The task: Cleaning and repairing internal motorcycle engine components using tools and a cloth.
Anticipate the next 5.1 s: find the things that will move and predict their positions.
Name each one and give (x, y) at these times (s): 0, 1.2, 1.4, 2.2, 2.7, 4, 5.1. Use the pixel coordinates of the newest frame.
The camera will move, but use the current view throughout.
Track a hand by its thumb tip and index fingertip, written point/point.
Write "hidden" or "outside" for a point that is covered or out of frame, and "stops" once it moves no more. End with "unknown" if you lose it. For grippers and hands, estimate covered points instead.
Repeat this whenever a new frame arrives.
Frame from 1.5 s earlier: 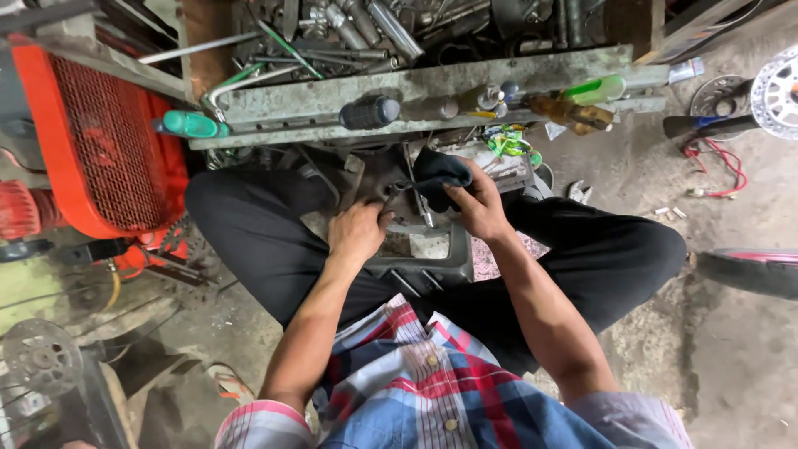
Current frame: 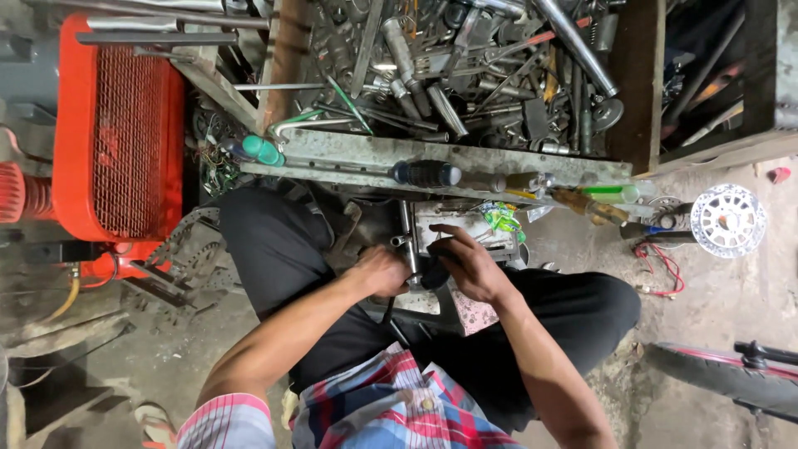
Y-shaped three-way socket wrench: (391, 299) (420, 249) (418, 246) (426, 251) (430, 241) (408, 234) (408, 242)
dark blue cloth: (435, 267) (434, 241) (429, 238) (431, 225) (448, 227) (432, 256) (434, 244)
left hand: (403, 285)/(389, 279) (412, 262)/(406, 261) (414, 262)/(405, 264) (428, 259)/(426, 268) (421, 245)/(427, 238) (400, 238)/(394, 240) (406, 242)/(398, 240)
right hand: (443, 258)/(434, 247) (458, 230)/(439, 213) (454, 241)/(438, 219) (449, 233)/(438, 217) (466, 215)/(461, 205) (437, 237)/(429, 241) (436, 255)/(440, 249)

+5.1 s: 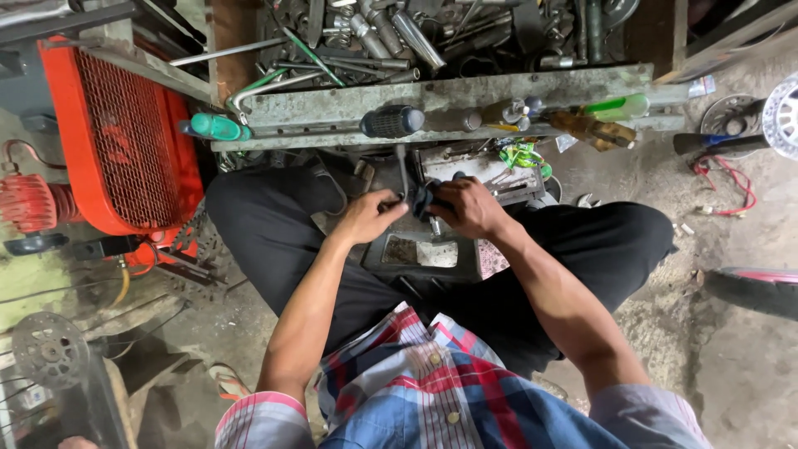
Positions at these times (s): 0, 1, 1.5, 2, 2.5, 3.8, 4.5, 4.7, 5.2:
Y-shaped three-way socket wrench: (404, 200) (381, 200) (387, 209) (381, 207) (378, 205) (382, 206) (378, 210) (374, 210) (377, 230)
dark blue cloth: (426, 200) (456, 177) (429, 207) (447, 193) (446, 198) (454, 190) (439, 204) (431, 215) (425, 216)
left hand: (401, 200)/(394, 199) (390, 201)/(393, 206) (407, 212)/(406, 200) (399, 208)/(404, 192) (397, 208)/(409, 202) (400, 207)/(412, 202) (394, 205)/(399, 203) (387, 205)/(390, 215) (374, 212)/(404, 228)
right hand: (429, 211)/(434, 203) (491, 161)/(466, 154) (449, 194)/(422, 194) (468, 175)/(442, 179) (465, 168)/(442, 174) (483, 167)/(468, 172) (459, 201)/(449, 196) (443, 220)/(440, 212) (421, 227)/(427, 215)

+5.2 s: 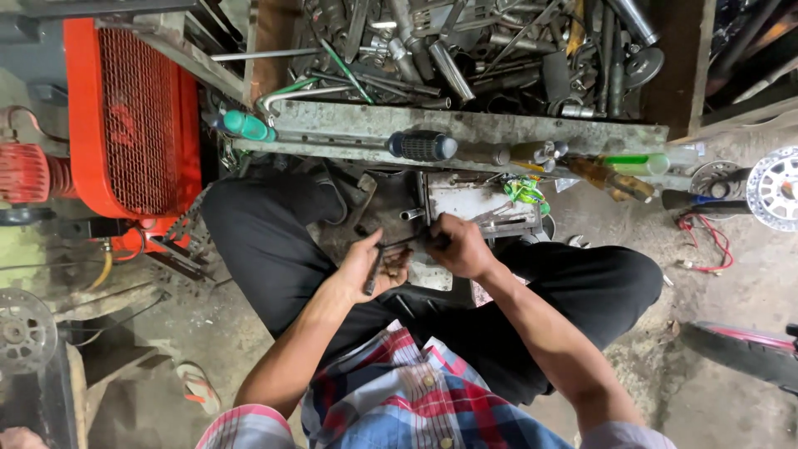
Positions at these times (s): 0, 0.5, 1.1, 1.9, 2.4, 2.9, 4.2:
Y-shaped three-way socket wrench: (383, 247) (389, 245) (375, 229) (369, 232) (373, 242) (363, 234) (366, 235)
dark blue cloth: (434, 239) (446, 235) (434, 259) (421, 250) (441, 250) (426, 240) (415, 240)
left hand: (382, 229)/(409, 249) (392, 251)/(386, 234) (378, 234)/(378, 244) (370, 230)/(372, 248) (373, 241)/(376, 255) (367, 236)/(372, 249) (368, 234)/(371, 251)
right hand: (428, 250)/(436, 239) (438, 239)/(454, 229) (434, 276)/(435, 270) (418, 268)/(421, 255) (437, 241)/(447, 229) (424, 243)/(435, 231) (419, 254)/(414, 244)

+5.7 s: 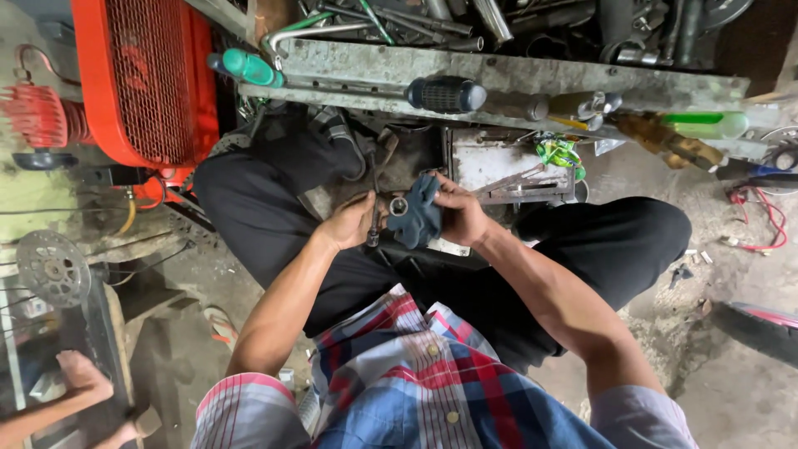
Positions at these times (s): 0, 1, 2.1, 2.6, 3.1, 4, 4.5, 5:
Y-shaped three-way socket wrench: (377, 207) (368, 187) (387, 189) (393, 198) (397, 196) (425, 204) (432, 206) (422, 218)
dark blue cloth: (416, 213) (412, 224) (431, 203) (425, 201) (432, 206) (445, 210) (436, 210) (435, 213)
left hand: (371, 193)/(393, 199) (360, 182)/(372, 192) (387, 190)/(388, 196) (390, 200)/(396, 209) (398, 219)/(389, 202) (411, 220)/(412, 204) (419, 220)/(416, 207) (433, 248)/(430, 209)
right hand: (435, 195)/(419, 183) (441, 212)/(420, 211) (434, 194)/(427, 187) (423, 211)/(423, 188) (433, 202)/(433, 200) (451, 204)/(438, 200) (444, 223)/(434, 209) (432, 215)/(440, 211)

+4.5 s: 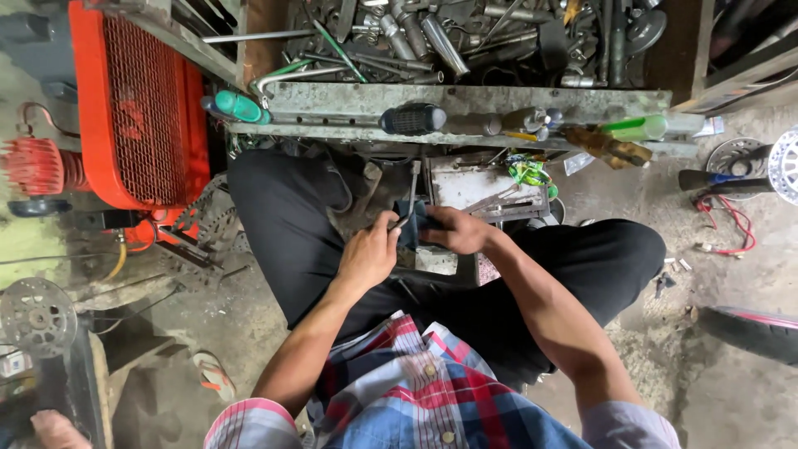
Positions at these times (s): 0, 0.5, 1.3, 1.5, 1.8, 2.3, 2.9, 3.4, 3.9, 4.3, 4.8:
Y-shaped three-way socket wrench: (409, 217) (399, 229) (392, 224) (394, 215) (386, 211) (385, 218) (387, 221) (396, 241) (403, 237) (410, 227) (420, 237)
dark blue cloth: (414, 222) (414, 225) (407, 219) (410, 210) (401, 215) (411, 210) (439, 191) (401, 202) (394, 209) (407, 198) (414, 201)
left hand: (397, 231)/(395, 219) (411, 256)/(407, 220) (383, 221)/(384, 249) (392, 228)/(390, 246) (379, 228)/(380, 243) (376, 238)/(373, 255) (384, 240)/(379, 256) (404, 243)/(394, 253) (407, 241)/(399, 247) (408, 245)/(401, 246) (409, 253)/(401, 255)
right hand: (422, 233)/(413, 221) (411, 227)/(419, 224) (401, 233)/(410, 223) (404, 225)/(416, 215) (400, 223)/(415, 215) (412, 206)/(417, 213) (454, 176)/(447, 183) (413, 214)/(405, 193) (399, 207)/(400, 208) (420, 189)/(409, 185) (430, 174)/(416, 180)

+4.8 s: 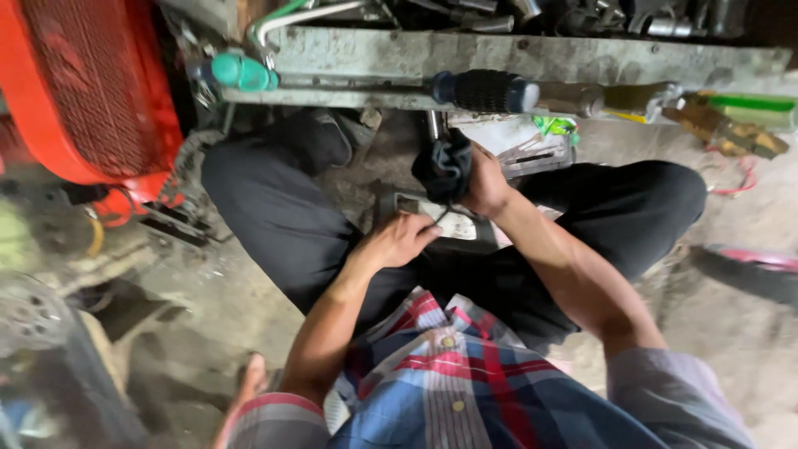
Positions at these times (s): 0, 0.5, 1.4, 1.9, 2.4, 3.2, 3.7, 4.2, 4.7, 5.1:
Y-shaped three-way socket wrench: (448, 208) (454, 195) (448, 203) (448, 201) (425, 199) (432, 200) (406, 184) (404, 208) (385, 202) (380, 191)
dark blue cloth: (443, 167) (456, 149) (471, 167) (476, 142) (440, 170) (442, 153) (423, 184) (432, 207) (444, 172) (427, 195)
left hand: (436, 227)/(425, 226) (445, 207)/(436, 202) (436, 215)/(425, 212) (435, 216)/(427, 213) (433, 205)/(426, 204) (443, 212)/(424, 207) (403, 200)/(400, 216) (402, 172)/(410, 170) (390, 174)/(394, 179) (382, 170)/(387, 172)
right hand: (464, 137)/(446, 143) (474, 115)/(459, 115) (476, 121)/(451, 139) (491, 114)/(467, 119) (441, 178)/(433, 171) (445, 156)/(438, 160) (426, 194)/(439, 196) (425, 211)/(435, 218) (443, 187)/(445, 182) (424, 200)/(432, 204)

